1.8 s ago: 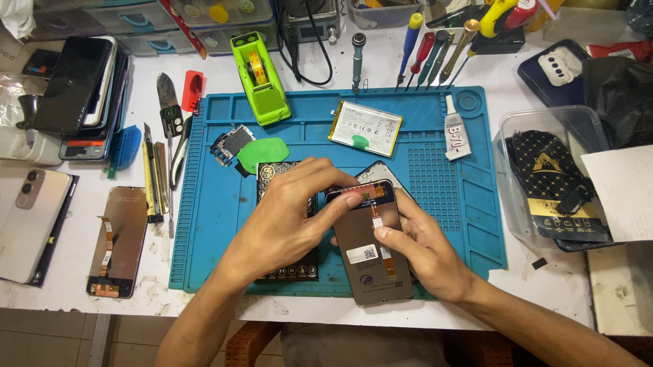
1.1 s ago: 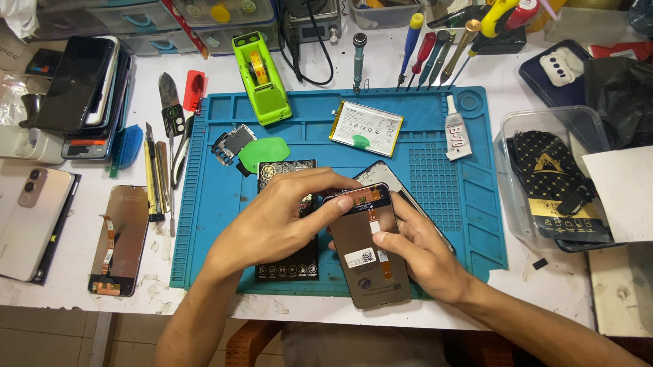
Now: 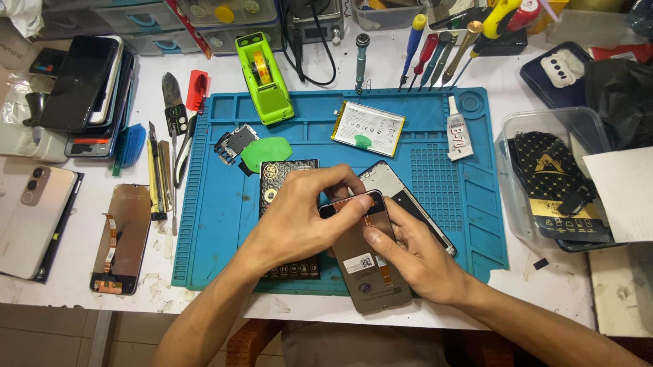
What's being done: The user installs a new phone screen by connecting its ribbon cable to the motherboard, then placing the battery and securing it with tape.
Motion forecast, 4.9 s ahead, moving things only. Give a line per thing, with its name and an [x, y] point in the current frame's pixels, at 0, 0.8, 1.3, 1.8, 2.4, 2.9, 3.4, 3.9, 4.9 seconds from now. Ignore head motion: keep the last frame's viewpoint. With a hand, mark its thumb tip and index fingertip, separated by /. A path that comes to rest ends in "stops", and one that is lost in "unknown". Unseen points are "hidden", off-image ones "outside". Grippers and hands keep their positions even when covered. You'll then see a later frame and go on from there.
new OG Plus phone screen with ribbon cable: [366, 253] [376, 239] [378, 240] [371, 250] [373, 250] [373, 252] [372, 251] [376, 247] [377, 239]
left hand: [367, 203]/[360, 208] [346, 197]/[358, 189] [363, 194]/[358, 197] [367, 204]/[359, 205] [345, 173]/[349, 203] [368, 202]/[352, 206] [376, 201]/[344, 211] [360, 201]/[358, 203] [359, 198]/[368, 192]
right hand: [367, 234]/[345, 217] [382, 222]/[364, 191] [382, 220]/[363, 194] [375, 230]/[353, 208] [375, 228]/[353, 210] [375, 229]/[351, 208] [372, 228]/[357, 223] [375, 224]/[354, 205] [381, 221]/[363, 196]

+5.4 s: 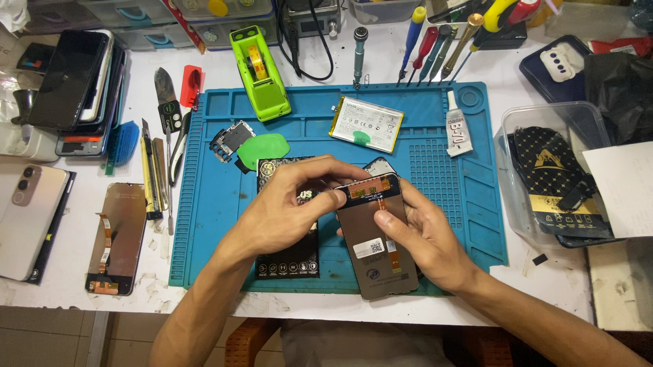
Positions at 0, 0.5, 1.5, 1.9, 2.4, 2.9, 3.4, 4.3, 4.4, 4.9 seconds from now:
new OG Plus phone screen with ribbon cable: [377, 238] [377, 238] [324, 191] [286, 210] [283, 218] [283, 218] [284, 218] [279, 211] [277, 211] [260, 230]
phone chassis with motherboard: [382, 168] [382, 168] [382, 168] [382, 168] [382, 168] [382, 168] [382, 168] [393, 223] [396, 223] [413, 220]
left hand: [340, 198]/[370, 184] [347, 196]/[370, 186] [291, 132]/[302, 123] [277, 144]/[283, 156] [280, 158]/[278, 170] [279, 156]/[275, 166] [277, 154]/[265, 171] [307, 251]/[253, 224] [295, 253]/[250, 229] [253, 280]/[228, 217]
right hand: [380, 220]/[361, 191] [380, 219]/[360, 192] [349, 252]/[329, 244] [349, 297]/[364, 317] [373, 235]/[410, 178] [414, 197]/[414, 182] [412, 202]/[425, 186] [403, 276]/[438, 199] [415, 274]/[444, 194] [433, 264]/[454, 183]

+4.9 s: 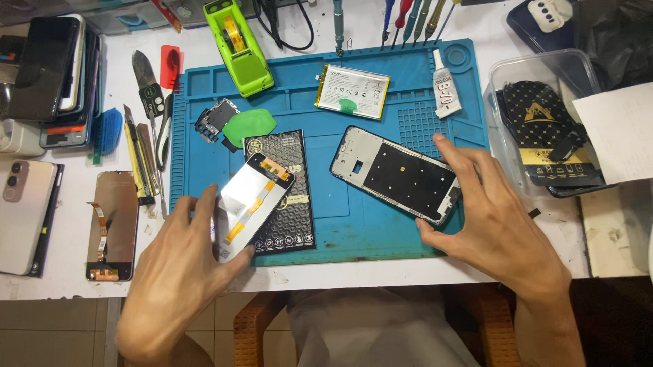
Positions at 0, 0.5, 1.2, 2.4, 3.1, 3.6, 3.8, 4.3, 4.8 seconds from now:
new OG Plus phone screen with ribbon cable: [250, 206] [224, 225] [214, 168] [187, 115] [268, 105] [285, 119] [281, 123] [271, 126] [310, 156]
phone chassis with motherboard: [396, 176] [395, 176] [397, 173] [428, 124] [414, 157] [400, 132] [403, 131] [408, 111] [419, 95]
left hand: [247, 255]/[217, 196] [225, 272]/[191, 178] [231, 195]/[142, 96] [223, 149]/[211, 97] [272, 113]/[295, 91] [301, 148]/[299, 102] [299, 155]/[288, 103] [302, 176]/[271, 104] [329, 205]/[292, 128]
right hand: [423, 224]/[438, 140] [422, 227]/[432, 150] [422, 222]/[439, 149] [471, 151]/[503, 50] [447, 126]/[397, 116] [427, 109]/[371, 103] [433, 110]/[368, 104] [436, 121]/[383, 86] [447, 135]/[401, 73]

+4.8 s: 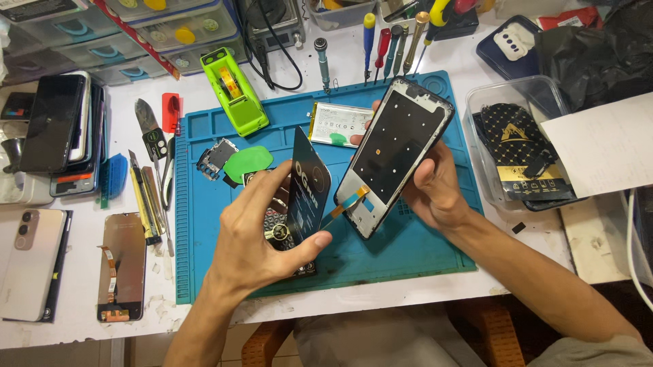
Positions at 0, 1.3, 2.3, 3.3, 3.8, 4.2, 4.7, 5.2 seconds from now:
new OG Plus phone screen with ribbon cable: [308, 194] [316, 193] [328, 202] [340, 202] [339, 202] [339, 204] [340, 202] [352, 201]
phone chassis with motherboard: [394, 156] [362, 180] [358, 200] [350, 204] [349, 204] [348, 205] [347, 205] hidden
left hand: [328, 237]/[290, 170] [334, 235]/[304, 172] [348, 241]/[313, 174] [354, 251]/[324, 176] [355, 251]/[323, 176] [354, 252]/[324, 175] [355, 252]/[326, 173] [311, 229]/[320, 163]
right hand: [426, 174]/[383, 115] [376, 206]/[358, 161] [364, 233]/[346, 164] [364, 238]/[343, 164] [364, 239]/[341, 165] [363, 241]/[339, 167] [361, 238]/[343, 164] [383, 223]/[355, 157]

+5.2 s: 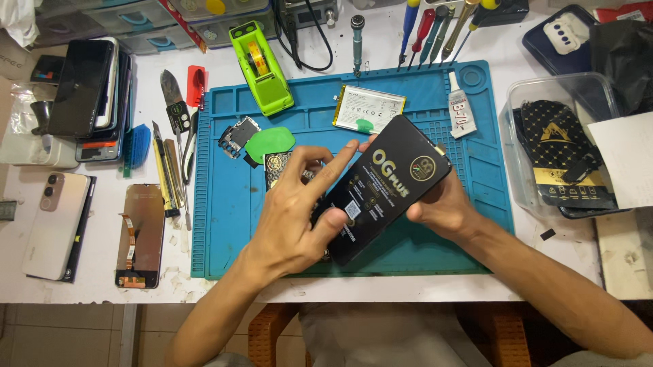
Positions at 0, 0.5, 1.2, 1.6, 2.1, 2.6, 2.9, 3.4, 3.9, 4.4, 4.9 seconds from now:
new OG Plus phone screen with ribbon cable: [382, 191] [417, 178] [394, 195] [389, 204] [381, 247] [383, 256] [375, 254] [381, 254] [383, 256] [410, 253] [410, 227]
left hand: [340, 216]/[352, 148] [353, 214]/[349, 224] [369, 237]/[362, 217] [368, 242]/[365, 193] [355, 228]/[372, 192] [367, 228]/[368, 216] [338, 216]/[357, 168] [383, 298]/[402, 256] [377, 301]/[400, 233] [367, 304]/[392, 246] [335, 264]/[354, 217]
right hand: [413, 216]/[386, 145] [466, 200]/[410, 119] [439, 236]/[386, 148] [431, 254]/[383, 163] [417, 294]/[362, 216] [414, 299]/[360, 229] [415, 288]/[353, 218] [423, 292]/[357, 219] [427, 281]/[366, 219] [412, 199]/[370, 209] [463, 229]/[381, 167]

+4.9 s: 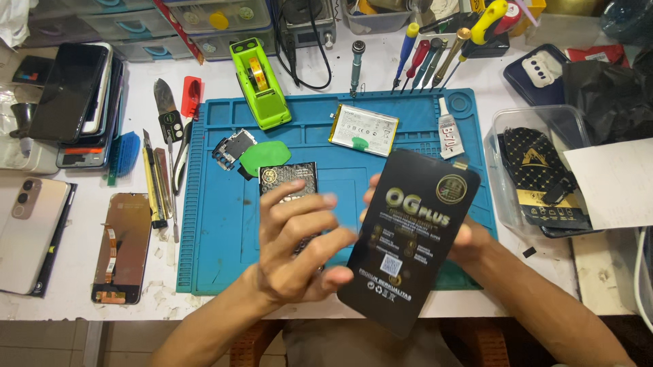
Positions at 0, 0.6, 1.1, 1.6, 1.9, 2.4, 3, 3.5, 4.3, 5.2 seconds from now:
new OG Plus phone screen with ribbon cable: [408, 243] [416, 197] [417, 193] [417, 193] [419, 195] [404, 195] [388, 195] [382, 188] hidden hidden
phone chassis with motherboard: hidden hidden hidden hidden hidden hidden hidden [385, 191] [376, 195] [368, 204]
left hand: [342, 279]/[357, 232] [387, 252]/[391, 255] [377, 258]/[382, 253] [372, 253]/[377, 249] [362, 248]/[368, 247] [376, 287]/[389, 217] [389, 252]/[383, 211] [363, 211]/[372, 199] [348, 203]/[347, 179] [351, 202]/[356, 202]
right hand: [461, 245]/[379, 183] [475, 189]/[399, 141] [475, 179]/[401, 136] [478, 177]/[402, 136] [484, 179]/[404, 134] [446, 202]/[406, 138] [414, 218]/[392, 157] [375, 214]/[401, 157] [370, 204]/[379, 176] [363, 214]/[372, 184]

